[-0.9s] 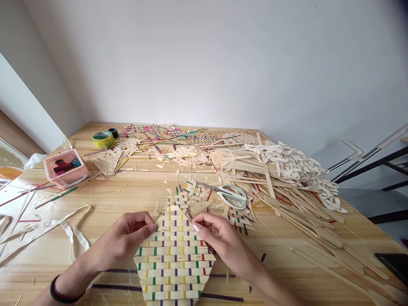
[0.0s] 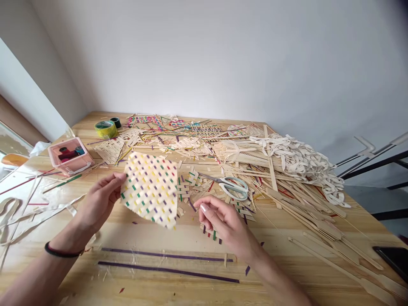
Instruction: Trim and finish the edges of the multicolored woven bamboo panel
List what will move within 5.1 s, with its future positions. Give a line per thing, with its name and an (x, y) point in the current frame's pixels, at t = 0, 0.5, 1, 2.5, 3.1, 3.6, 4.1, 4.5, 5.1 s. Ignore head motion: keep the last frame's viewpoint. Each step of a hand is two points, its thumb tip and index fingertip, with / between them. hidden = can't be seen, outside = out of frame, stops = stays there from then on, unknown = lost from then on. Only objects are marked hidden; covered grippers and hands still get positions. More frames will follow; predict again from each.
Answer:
multicolored woven bamboo panel: (151, 189) (132, 169) hidden (167, 230) (165, 230) (168, 230) (168, 232) (167, 232) (164, 230)
left hand: (128, 176)/(126, 183) (110, 165)/(108, 169) unknown
right hand: (199, 204)/(194, 210) (192, 220)/(190, 228) (193, 219)/(191, 227) (195, 214)/(191, 215) (192, 212)/(193, 225) (191, 210)/(193, 224) stops

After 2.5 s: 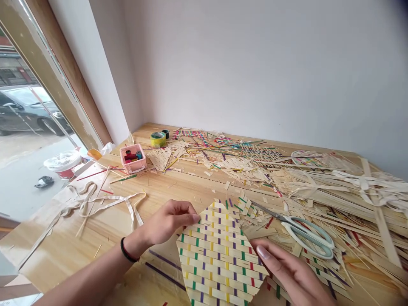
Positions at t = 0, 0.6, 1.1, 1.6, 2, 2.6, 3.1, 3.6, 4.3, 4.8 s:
multicolored woven bamboo panel: (219, 258) (218, 257) (220, 258) (220, 261) (220, 260) (217, 256) (215, 253) (221, 249) (222, 243) (226, 243)
left hand: (201, 219)/(194, 227) (203, 217)/(193, 226) (203, 217)/(194, 228) (203, 217)/(194, 228) (203, 216)/(194, 228) (202, 214)/(190, 227) (200, 217)/(189, 227) (204, 220)/(199, 222) (196, 213)/(194, 212) (203, 214)/(192, 228)
right hand: (256, 252)/(244, 250) (254, 248)/(250, 264) (254, 245)/(251, 263) (254, 245)/(252, 262) (255, 243)/(252, 261) (259, 247)/(258, 264) (255, 247)/(252, 260) (262, 243)/(258, 255) (267, 239)/(260, 248) (273, 237)/(263, 247)

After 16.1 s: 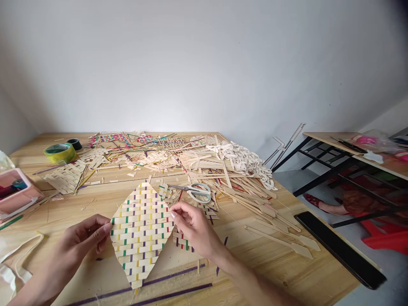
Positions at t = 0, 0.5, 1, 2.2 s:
multicolored woven bamboo panel: (141, 231) (141, 232) hidden (109, 194)
right hand: (170, 213)/(170, 218) (170, 212)/(169, 218) (193, 190)/(190, 190) (188, 195)/(185, 193)

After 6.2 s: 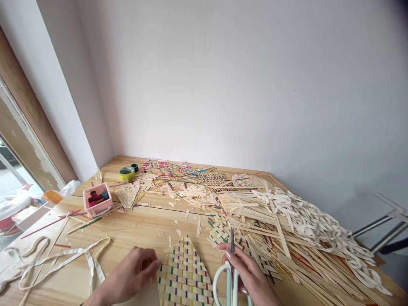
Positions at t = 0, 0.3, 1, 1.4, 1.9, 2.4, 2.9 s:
white-handled scissors: (230, 274) (226, 276) (227, 280) (227, 283) (227, 285) (229, 289) (231, 295)
left hand: (164, 258)/(152, 278) (160, 260)/(147, 278) (158, 262)/(146, 278) (161, 265)/(148, 282) stops
right hand: (224, 248)/(219, 249) (221, 253)/(216, 255) (217, 260)/(217, 262) (217, 260)/(217, 262) (217, 263)/(217, 264) (216, 262)/(215, 264) (218, 259)/(214, 265)

